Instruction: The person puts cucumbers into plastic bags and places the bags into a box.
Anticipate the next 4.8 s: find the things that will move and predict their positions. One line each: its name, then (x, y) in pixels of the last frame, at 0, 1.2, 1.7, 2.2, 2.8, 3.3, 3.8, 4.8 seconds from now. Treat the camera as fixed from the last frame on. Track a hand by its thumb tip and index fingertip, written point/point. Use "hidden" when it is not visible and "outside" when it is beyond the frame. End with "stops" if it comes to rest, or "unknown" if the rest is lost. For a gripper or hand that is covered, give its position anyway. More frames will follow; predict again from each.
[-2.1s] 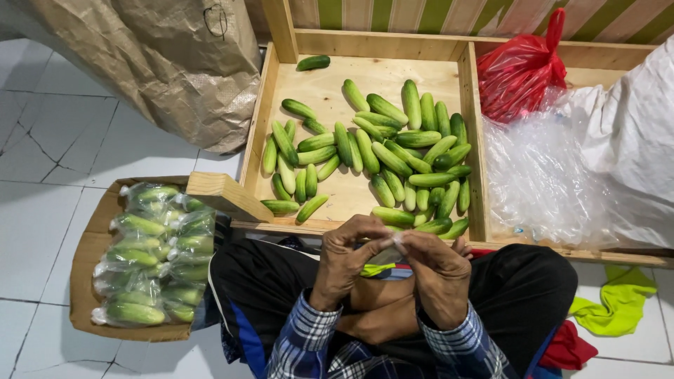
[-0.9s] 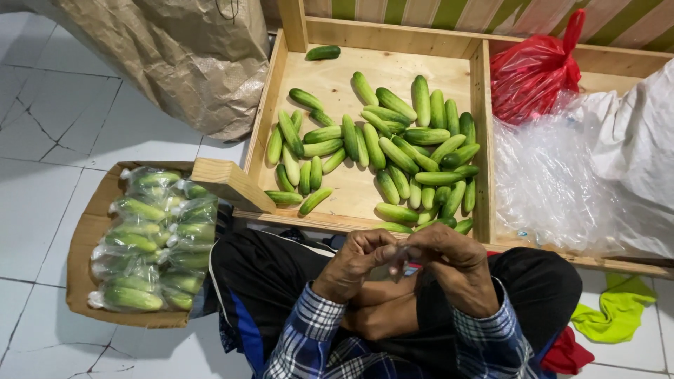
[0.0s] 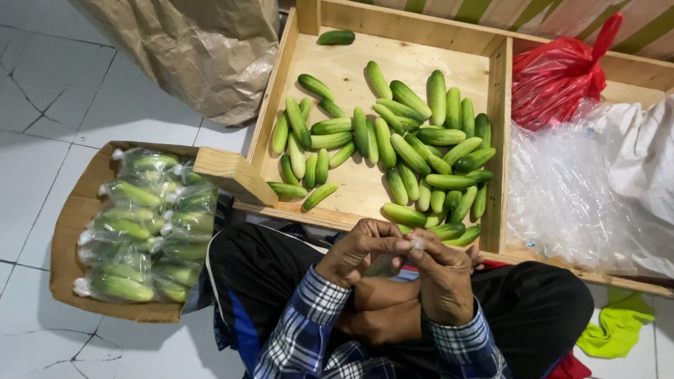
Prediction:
cucumber in a clear plastic bag: (411, 251) (360, 193) (377, 241) (372, 237) (370, 233) (373, 230) (367, 229) (358, 224)
left hand: (407, 244)/(402, 252) (358, 176)/(353, 161) (372, 252)/(396, 259) (361, 252)/(384, 251) (369, 250)/(384, 249) (371, 252)/(375, 259) (376, 256)/(375, 254) (349, 221)/(354, 217)
right hand: (413, 252)/(416, 240) (377, 186)/(384, 180) (386, 278)/(389, 272) (384, 284)/(381, 282) (384, 283)/(382, 280) (384, 281)/(383, 277) (388, 277)/(384, 274) (361, 222)/(353, 217)

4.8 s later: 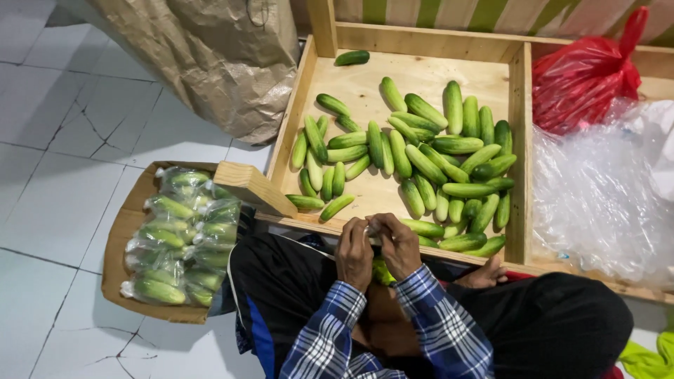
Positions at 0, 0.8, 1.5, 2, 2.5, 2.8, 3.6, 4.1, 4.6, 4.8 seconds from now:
cucumber in a clear plastic bag: (373, 228) (366, 238) (364, 237) (366, 235) (361, 232) (361, 233) (357, 230) stops
left hand: (363, 226)/(368, 222) (362, 236)/(361, 231) (360, 239)/(357, 240) (362, 237)/(360, 230) (355, 239)/(361, 234) (356, 240)/(358, 235) (366, 238)/(369, 233) (358, 233)/(361, 232) (353, 230)/(355, 231) (365, 231)/(361, 227)
right hand: (376, 228)/(368, 222) (366, 230)/(368, 224) (358, 244)/(358, 230) (363, 240)/(364, 233) (367, 241)/(368, 236) (366, 243)/(368, 238) (370, 235)/(367, 233) (362, 241)/(363, 229) (361, 233)/(362, 228) (364, 231)/(364, 223)

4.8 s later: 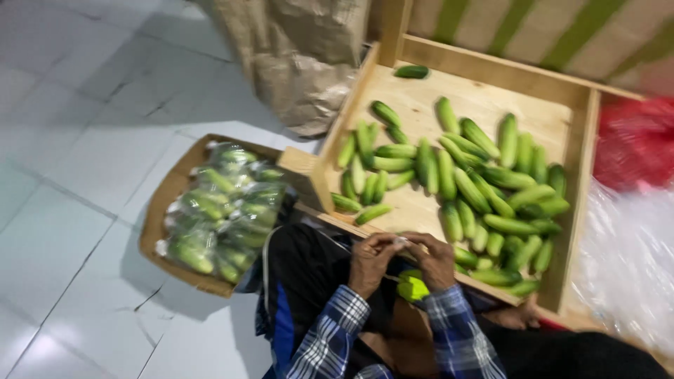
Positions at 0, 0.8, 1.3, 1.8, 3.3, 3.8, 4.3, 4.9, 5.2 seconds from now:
cucumber in a clear plastic bag: (400, 244) (330, 247) (224, 252) (230, 258) (222, 262) (187, 261) stops
left hand: (404, 244)/(401, 239) (278, 244)/(281, 241) (184, 249)/(185, 251) (197, 252)/(200, 252) (199, 244)/(203, 239) (313, 234)/(318, 226) (409, 216)/(416, 209) (416, 190)/(433, 176) (415, 197)/(433, 179)
right hand: (402, 244)/(403, 236) (341, 261)/(343, 227) (223, 264)/(229, 246) (246, 284)/(236, 265) (229, 277)/(224, 253) (323, 273)/(324, 248) (423, 227)/(430, 219) (417, 205)/(416, 189) (415, 206)/(419, 190)

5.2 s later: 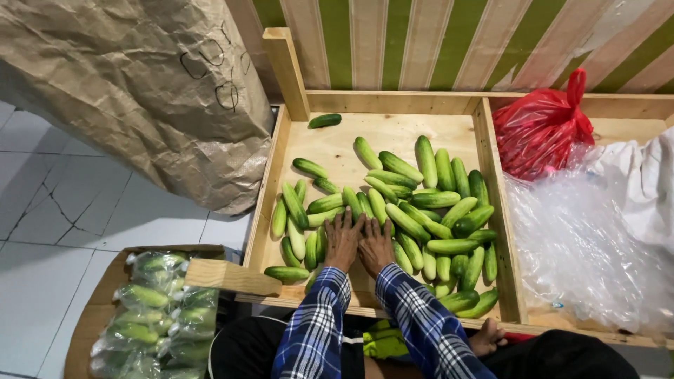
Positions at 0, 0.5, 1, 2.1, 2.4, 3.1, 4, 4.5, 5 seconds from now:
dark green cucumber: (352, 203) (359, 237) (380, 272) (373, 315) (399, 359) (399, 341) (403, 365) (411, 362) (411, 356)
neon green wiping cloth: (384, 340) (384, 340) (384, 340) (400, 362) (423, 334) (394, 370) (419, 324) (423, 311) (428, 303)
left hand: (354, 238)/(364, 216) (371, 263)/(377, 246) (384, 280)/(380, 262) (363, 295)/(368, 278) (389, 322)/(401, 310) (386, 320)/(398, 308) (395, 316)/(408, 309) (402, 304)/(421, 302) (405, 307)/(428, 298)
right hand: (358, 246)/(357, 229) (371, 268)/(368, 259) (383, 290)/(383, 279) outside/(415, 365) (435, 322)/(429, 305) outside (438, 348)/(423, 329) (458, 352)/(432, 318) (449, 332)/(436, 307)

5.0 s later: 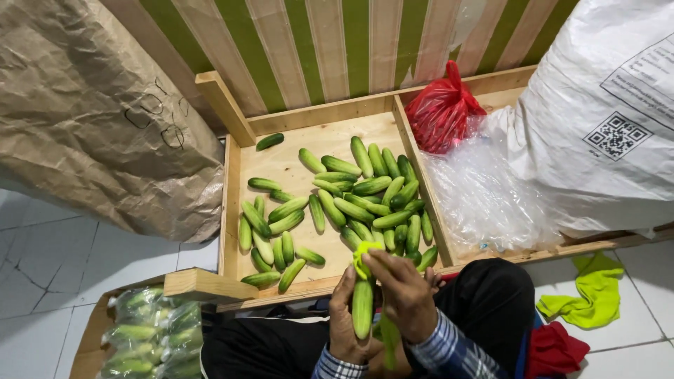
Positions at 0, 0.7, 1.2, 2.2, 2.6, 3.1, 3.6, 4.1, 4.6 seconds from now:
dark green cucumber: (362, 301) (328, 284) (368, 270) (459, 217) (468, 203) (461, 203) (453, 204) (427, 223) (358, 242)
clear plastic bag: hidden hidden hidden hidden hidden (488, 212) (479, 216) (451, 227) (410, 230)
neon green wiping cloth: (369, 259) (376, 301) stops
left hand: (352, 266)/(370, 256) (313, 262)/(325, 255) (360, 250)/(363, 239) (471, 200)/(462, 206) (476, 186)/(470, 191) (478, 192)/(464, 190) (468, 192)/(455, 189) (449, 217)/(434, 204) (371, 231)/(362, 219)
right hand: (385, 275)/(368, 255) (363, 301)/(355, 292) (401, 269)/(394, 255) (502, 209)/(504, 204) (495, 190)/(493, 183) (501, 187)/(503, 186) (485, 188)/(498, 181) (466, 196)/(466, 191) (431, 221)/(424, 214)

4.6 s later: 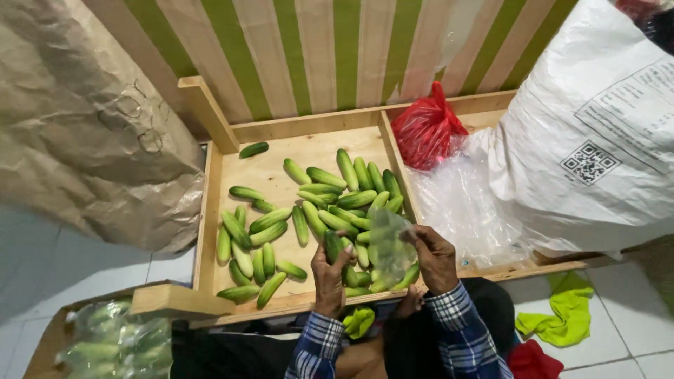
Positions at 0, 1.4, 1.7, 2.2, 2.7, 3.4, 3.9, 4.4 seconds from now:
dark green cucumber: (338, 256) (369, 290) (368, 275) (370, 282) (365, 283) (371, 288) (375, 288) (340, 284)
clear plastic bag: (391, 244) (318, 257) (330, 266) (350, 284) (341, 275) (342, 287) (332, 307) (332, 311)
left hand: (351, 245)/(343, 231) (315, 278)/(314, 275) (328, 301)/(328, 293) (334, 304)/(337, 305) (337, 311)/(340, 298) (332, 309)/(339, 307) (314, 305)/(314, 302) (313, 286)/(315, 281)
right hand: (412, 235)/(405, 228) (366, 306)/(355, 291) (345, 287)/(352, 270) (346, 292)/(353, 271) (338, 302)/(346, 283) (346, 305)/(353, 286) (361, 298)/(362, 275) (330, 299)/(335, 270)

